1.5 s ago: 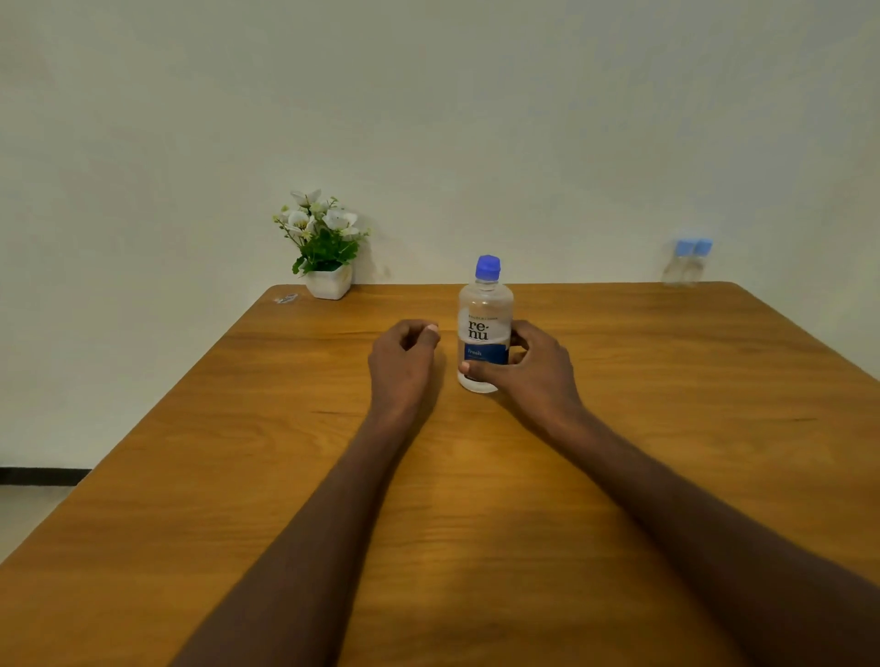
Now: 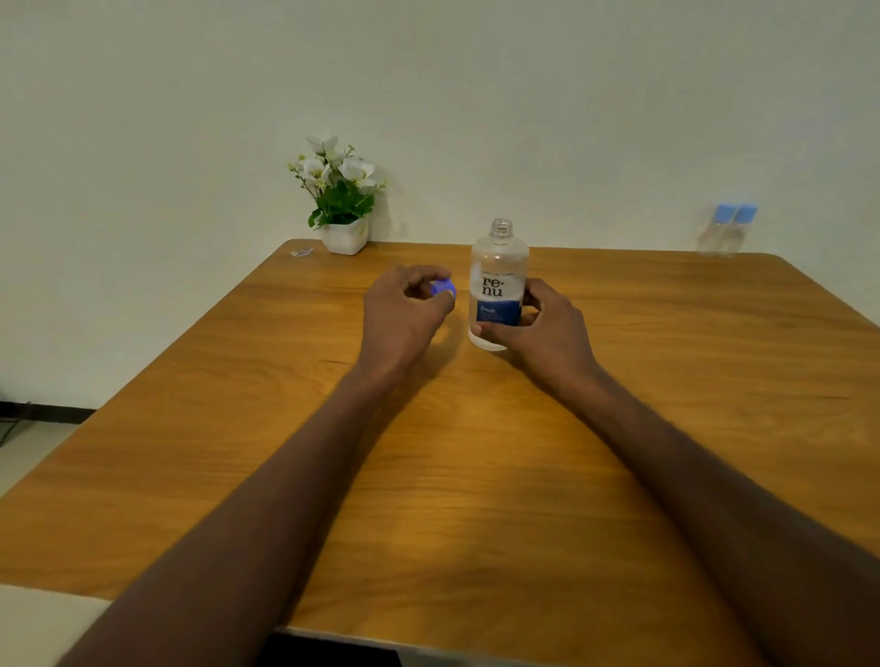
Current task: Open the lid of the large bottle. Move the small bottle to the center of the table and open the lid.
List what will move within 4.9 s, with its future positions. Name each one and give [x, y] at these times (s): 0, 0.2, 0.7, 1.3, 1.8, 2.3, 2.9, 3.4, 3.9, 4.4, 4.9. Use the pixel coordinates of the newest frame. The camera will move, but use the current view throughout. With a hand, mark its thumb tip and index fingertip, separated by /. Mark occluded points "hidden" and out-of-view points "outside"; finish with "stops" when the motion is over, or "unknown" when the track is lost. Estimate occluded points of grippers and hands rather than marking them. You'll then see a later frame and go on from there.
dark blue bottle cap: [441, 289] [437, 326] stops
small clear bottle: [736, 239] [736, 239] [736, 239] [736, 239] [736, 239] [736, 239] [733, 241] [766, 235] [666, 284] [645, 296] [629, 308]
small light blue cap: [745, 215] [745, 215] [745, 215] [745, 215] [745, 215] [745, 215] [745, 216] [786, 210] [677, 256] [651, 267] [632, 275]
left hand: [447, 294]/[448, 271] [446, 337]/[447, 314] [436, 328]/[427, 294] [428, 314]/[397, 277] [612, 309]/[623, 290] [649, 289]/[643, 275] [644, 280]/[642, 273] [643, 268]/[639, 259] [605, 297]/[586, 268] [585, 306]/[552, 277] [603, 290]/[597, 271]
right hand: [471, 326]/[506, 283] [473, 327]/[509, 284] [471, 330]/[504, 295] [478, 353]/[525, 305] [657, 270]/[656, 275] [738, 258]/[754, 251] [724, 245]/[742, 240] [752, 242]/[759, 242] [650, 292]/[661, 289] [630, 304]/[643, 297] [620, 314]/[627, 300]

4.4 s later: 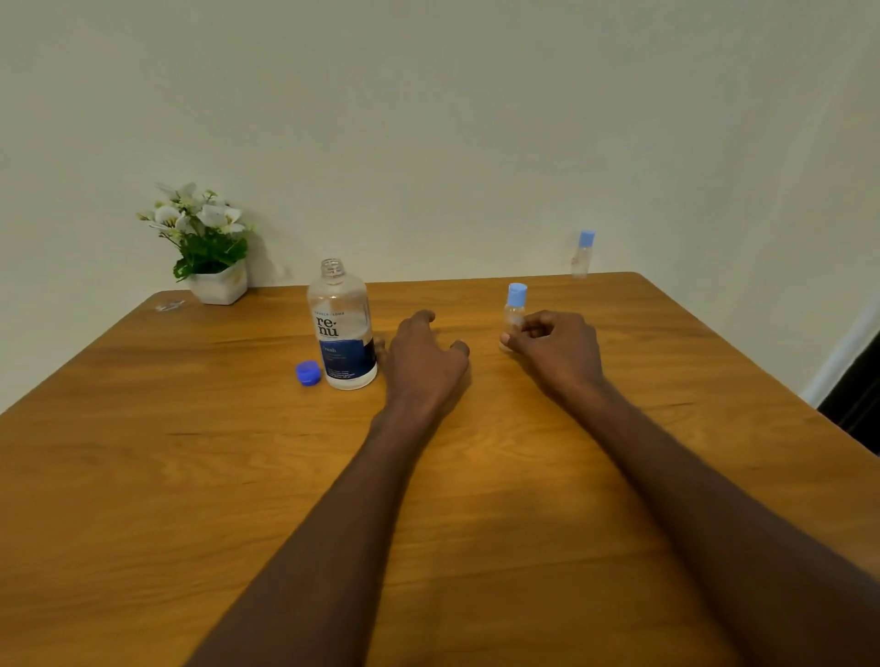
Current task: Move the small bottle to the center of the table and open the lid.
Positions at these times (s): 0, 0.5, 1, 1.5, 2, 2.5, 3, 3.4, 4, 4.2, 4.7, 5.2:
small clear bottle: [514, 323] [500, 336] [501, 338] [503, 337] [506, 335] [506, 335] [506, 335] [506, 335] [503, 337] [497, 340] [476, 337] [479, 336]
small clear bottle: [582, 263] [582, 263] [582, 263] [582, 263] [582, 263] [582, 261] [594, 263] [578, 303] [533, 335] stops
small light blue cap: [517, 294] [501, 304] [502, 306] [501, 306] [500, 306] [500, 306] [500, 306] [500, 306] [502, 305] [496, 306] [438, 314] [451, 314]
small light blue cap: [586, 239] [586, 239] [586, 239] [586, 239] [586, 239] [586, 240] [603, 240] [586, 276] [536, 306] stops
left hand: [461, 338]/[430, 311] [474, 322]/[468, 303] [486, 331]/[476, 305] [518, 303]/[525, 294] [571, 325]/[569, 309] [574, 316]/[563, 321] [580, 320]/[579, 310] [580, 352]/[590, 351] [519, 328]/[486, 297] [510, 328]/[489, 309] [472, 328]/[459, 314] [462, 314]/[473, 306]
right hand: [504, 332]/[517, 323] [495, 343]/[503, 327] [497, 353]/[504, 334] [610, 292]/[606, 291] [604, 297]/[607, 296] [572, 262]/[596, 263] [580, 266]/[591, 274] [565, 303]/[578, 299] [517, 337]/[535, 333] [514, 346]/[537, 330] [541, 304]/[536, 298] [494, 322]/[476, 348]

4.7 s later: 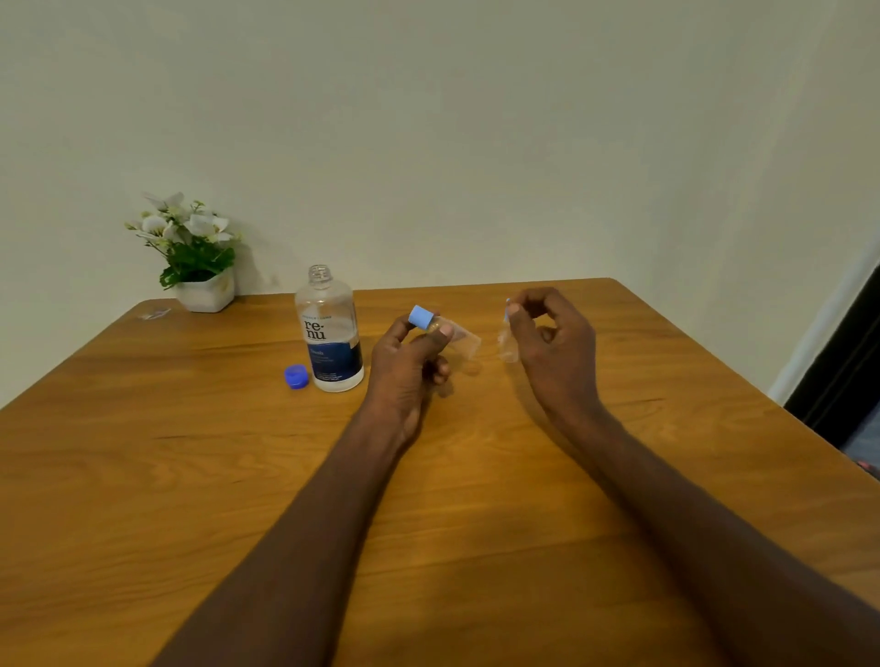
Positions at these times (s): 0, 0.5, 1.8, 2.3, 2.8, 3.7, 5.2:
left hand: [454, 330]/[442, 317] [444, 317]/[455, 310] [427, 320]/[427, 311] stops
right hand: [518, 306]/[513, 300] [474, 324]/[458, 349] [465, 340]/[463, 342] [461, 349]/[465, 336] [473, 323]/[459, 339] [473, 322]/[457, 338] [459, 352]/[472, 325]

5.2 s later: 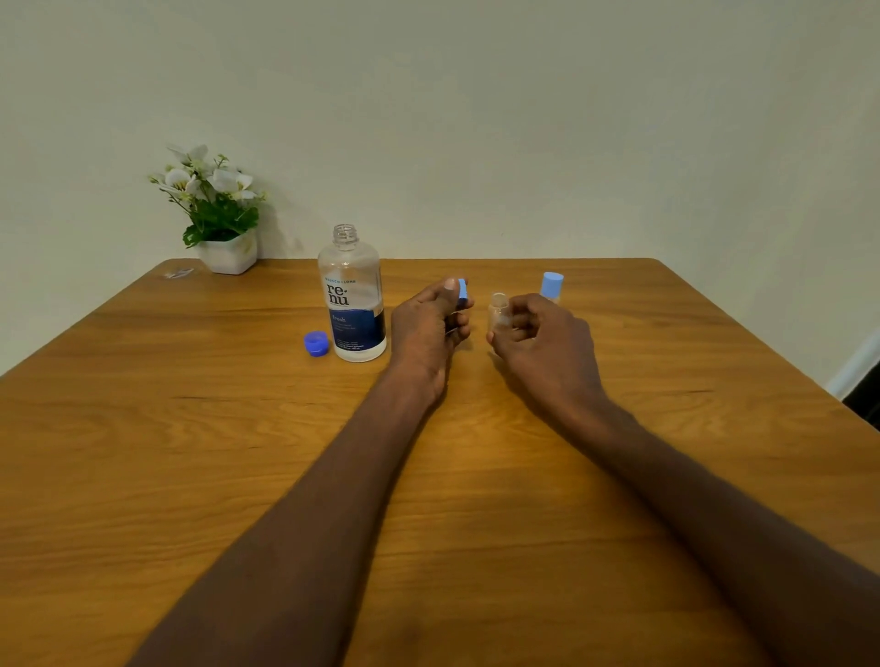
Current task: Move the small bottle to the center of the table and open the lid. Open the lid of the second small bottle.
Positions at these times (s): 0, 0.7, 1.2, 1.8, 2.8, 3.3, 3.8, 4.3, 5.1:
small clear bottle: [548, 309] [548, 309] [548, 309] [548, 309] [541, 360] [509, 375] [506, 371] [503, 364] [502, 359]
small light blue cap: [461, 290] [456, 333] [312, 383] stops
small light blue cap: [551, 285] [551, 285] [551, 285] [551, 285] [507, 334] [470, 350] [468, 350] [464, 348] [458, 348]
left hand: [453, 287]/[461, 284] [473, 336]/[459, 315] [322, 392]/[300, 368] [465, 323]/[459, 305] [492, 348]/[491, 334] [475, 355]/[476, 345] [467, 358]/[461, 338] stops
right hand: [490, 328]/[505, 299] [493, 350]/[526, 312] [429, 394]/[428, 363] [572, 282]/[595, 277] [546, 331]/[516, 354] [520, 350]/[511, 377] [518, 363]/[515, 352] [525, 346]/[508, 367] [517, 364]/[517, 346]

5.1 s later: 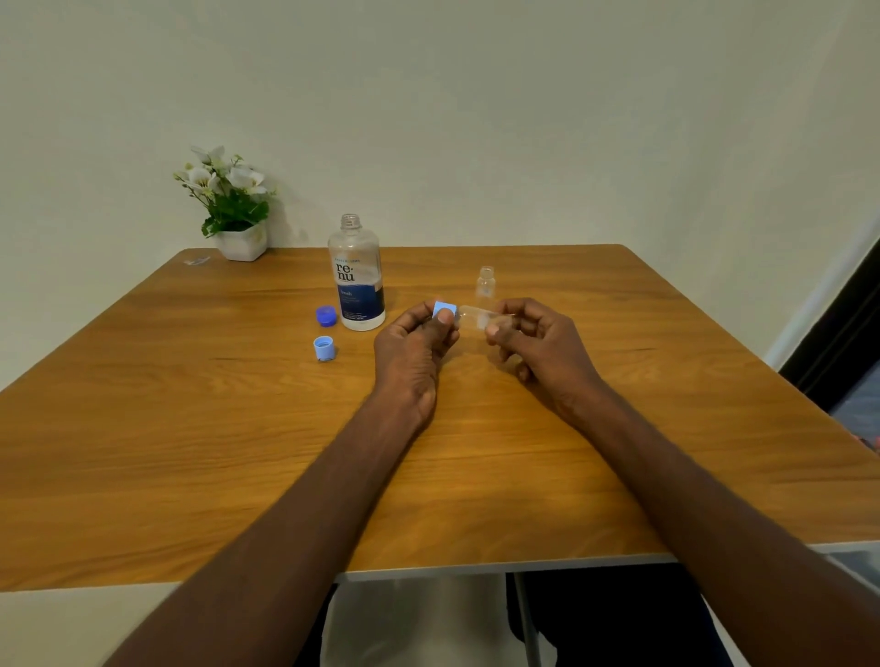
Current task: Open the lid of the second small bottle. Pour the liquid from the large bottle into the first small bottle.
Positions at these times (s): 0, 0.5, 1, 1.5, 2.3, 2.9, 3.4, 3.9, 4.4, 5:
small clear bottle: [480, 320] [477, 323] [479, 325] [479, 325] [479, 325] [481, 335] [493, 326] [516, 290] stops
small light blue cap: [444, 312] [442, 316] [443, 318] [442, 319] [442, 319] [447, 318] [445, 301] [440, 290] [441, 291] [380, 340]
left hand: [451, 317]/[445, 305] [449, 320]/[440, 305] [453, 324]/[441, 306] [453, 324]/[442, 307] [452, 323]/[442, 308] [455, 327]/[447, 307] [454, 305]/[444, 293] [446, 292]/[445, 280] [444, 289]/[436, 284] [390, 340]/[390, 324]
right hand: [492, 324]/[492, 312] [495, 316]/[492, 307] [500, 312]/[494, 312] [494, 329]/[495, 310] [502, 310]/[493, 316] [484, 343]/[486, 315] [493, 334]/[498, 312] [513, 305]/[518, 274] [507, 315]/[511, 290] [500, 314]/[494, 320]

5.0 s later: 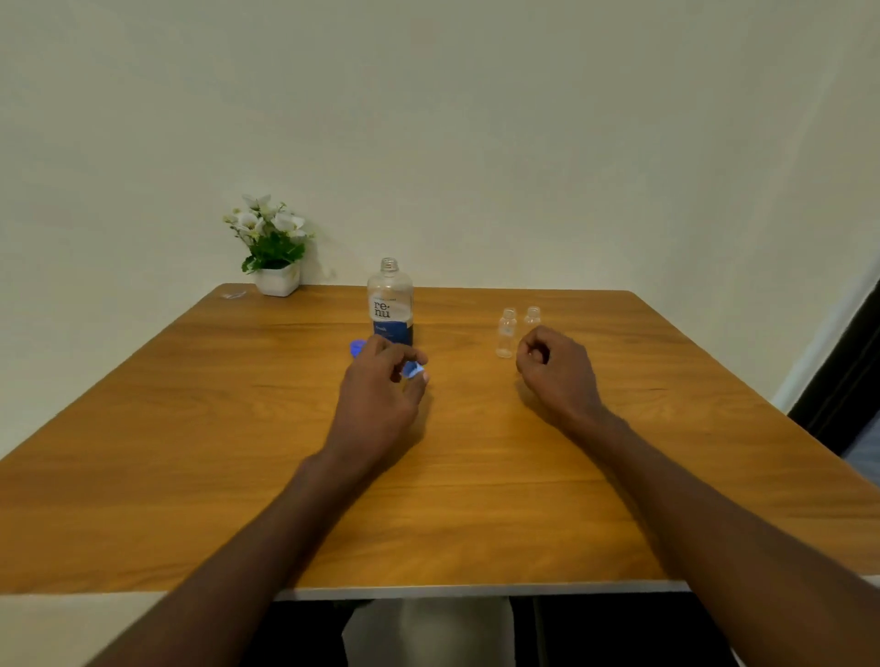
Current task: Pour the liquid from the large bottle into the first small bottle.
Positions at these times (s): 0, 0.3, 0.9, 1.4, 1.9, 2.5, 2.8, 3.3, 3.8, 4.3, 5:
large clear bottle with blue label: [390, 307] [390, 307] [389, 312] [393, 315] [502, 297] [577, 330] [568, 334] [475, 299] [456, 310] [456, 317] [464, 311]
small clear bottle: [506, 333] [506, 333] [506, 333] [506, 333] [505, 332] [504, 332] [471, 338] [419, 330] [412, 319] stops
small light blue cap: [414, 371] [325, 392] [335, 392] stops
left hand: [424, 372]/[425, 358] [332, 399]/[313, 354] [328, 349]/[300, 335] [326, 347]/[318, 350] [451, 337]/[442, 313] [512, 343]/[499, 332] [485, 345]/[476, 326] [427, 334]/[413, 317] [408, 343]/[405, 308] [404, 343]/[399, 304] [415, 332]/[411, 302]
right hand: [522, 351]/[516, 356] [432, 354]/[433, 335] [370, 337]/[410, 299] [372, 330]/[398, 303] [477, 301]/[506, 281] [548, 327]/[584, 309] [545, 326]/[571, 310] [446, 302]/[486, 266] [437, 330]/[465, 277] [444, 339]/[459, 280] [458, 336]/[465, 274]

